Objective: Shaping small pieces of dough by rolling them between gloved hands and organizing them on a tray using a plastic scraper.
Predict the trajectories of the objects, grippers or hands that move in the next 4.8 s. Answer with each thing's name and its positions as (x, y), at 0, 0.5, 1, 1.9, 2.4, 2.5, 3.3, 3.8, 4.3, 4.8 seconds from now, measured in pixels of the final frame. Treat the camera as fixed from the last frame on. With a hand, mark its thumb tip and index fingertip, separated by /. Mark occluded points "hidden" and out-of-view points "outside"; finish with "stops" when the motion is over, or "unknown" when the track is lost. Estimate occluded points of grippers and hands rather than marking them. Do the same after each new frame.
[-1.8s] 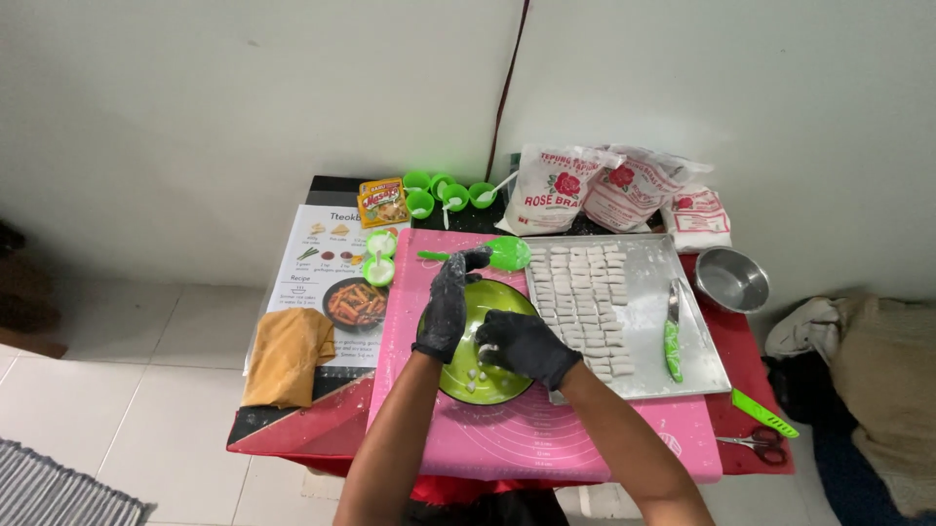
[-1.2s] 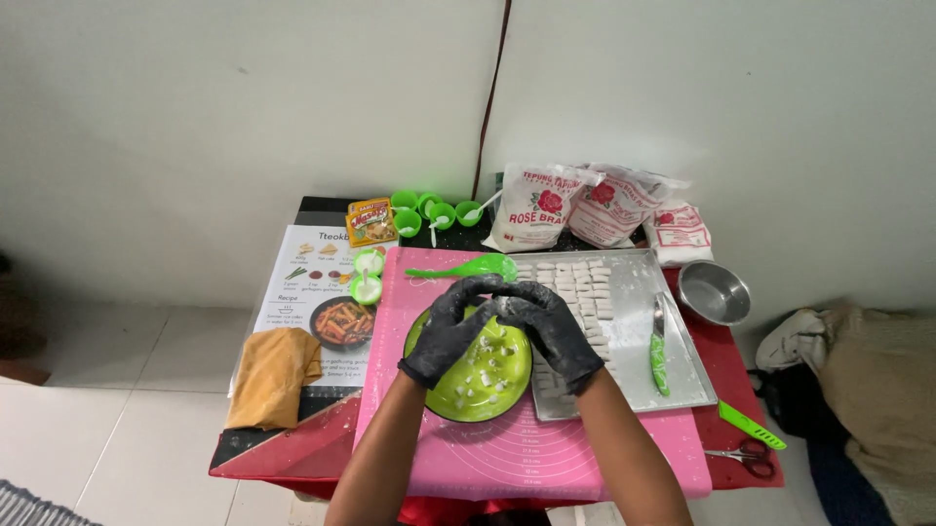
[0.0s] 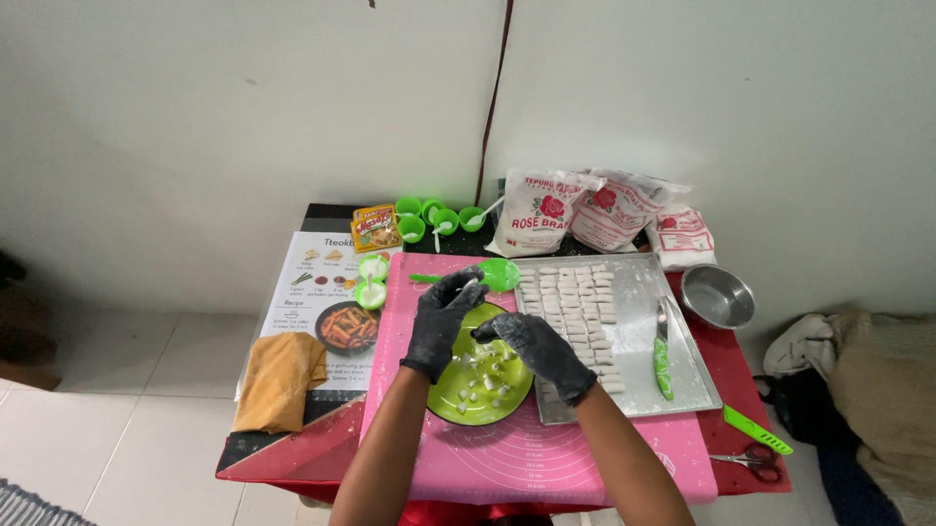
small white dough lump: (469, 286) (477, 293) (469, 288) hidden hidden hidden (467, 303) (464, 308) (459, 292) hidden
left hand: (479, 284)/(478, 270) (494, 296)/(485, 280) (480, 287)/(482, 277) (473, 294)/(482, 297) (449, 287)/(460, 311) (451, 286)/(462, 312) (459, 288)/(470, 290) (463, 291)/(472, 286) (465, 286)/(475, 275) (471, 287)/(480, 300)
right hand: (481, 328)/(476, 323) (500, 304)/(494, 311) (501, 304)/(496, 315) (502, 306)/(497, 316) (495, 307)/(493, 317) (497, 308)/(494, 317) (498, 308)/(496, 319) (495, 309)/(490, 323) (501, 311)/(495, 323) (501, 326)/(498, 317)

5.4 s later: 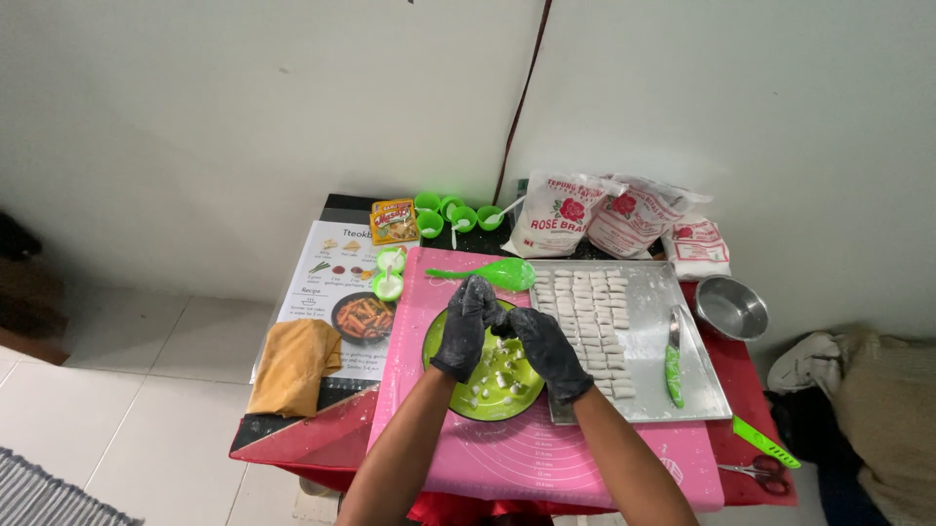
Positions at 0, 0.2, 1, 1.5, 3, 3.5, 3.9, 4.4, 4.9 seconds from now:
small white dough lump: hidden hidden (472, 297) (472, 299) (489, 307) (495, 309) (512, 319) (528, 308) hidden
left hand: (478, 282)/(494, 291) (482, 283)/(499, 280) (469, 280)/(488, 278) (464, 281)/(489, 279) (492, 288)/(508, 288) (530, 307)/(534, 290) (514, 289)/(526, 298) (532, 310)/(536, 302) (490, 287)/(499, 302)
right hand: (519, 331)/(512, 311) (512, 329)/(505, 309) (726, 304)/(726, 277) (731, 263)/(734, 267) (487, 377)/(489, 321) (504, 343)/(506, 314) (507, 331)/(511, 308) (527, 325)/(539, 305) (508, 339)/(515, 320)

